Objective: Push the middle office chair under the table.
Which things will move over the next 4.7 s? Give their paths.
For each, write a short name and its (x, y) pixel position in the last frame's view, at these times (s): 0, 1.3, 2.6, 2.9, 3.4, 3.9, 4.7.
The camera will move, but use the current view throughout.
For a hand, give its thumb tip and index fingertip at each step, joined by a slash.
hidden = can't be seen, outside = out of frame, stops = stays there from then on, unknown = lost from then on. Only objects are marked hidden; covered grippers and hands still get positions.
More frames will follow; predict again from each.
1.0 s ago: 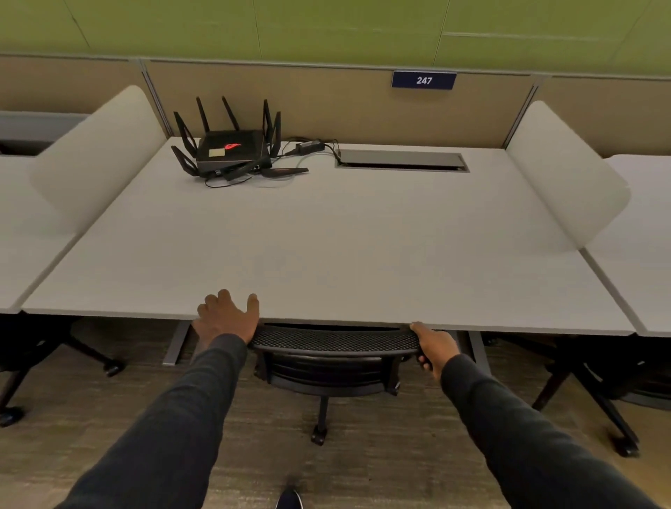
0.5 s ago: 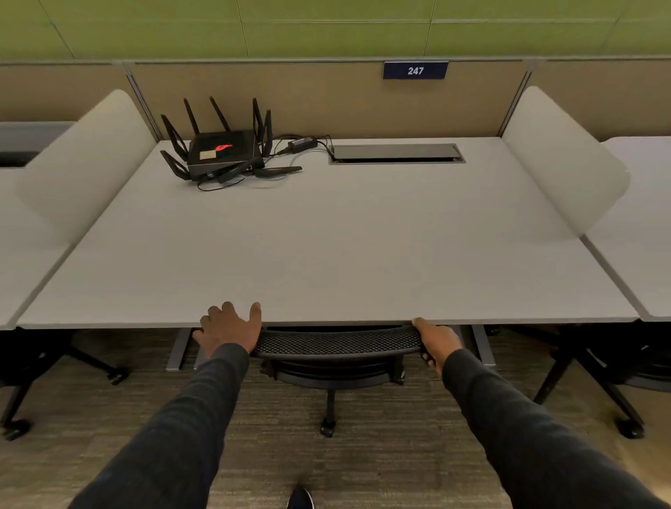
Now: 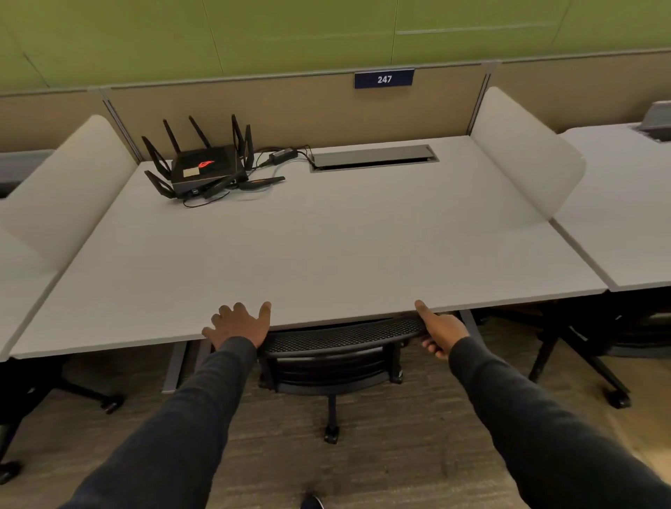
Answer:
black mesh-back office chair: (619, 331) (619, 331) outside outside outside outside outside
left hand: (267, 306)/(237, 313) (606, 259)/(557, 262) outside outside outside outside outside
right hand: (419, 301)/(420, 331) outside outside outside outside outside outside

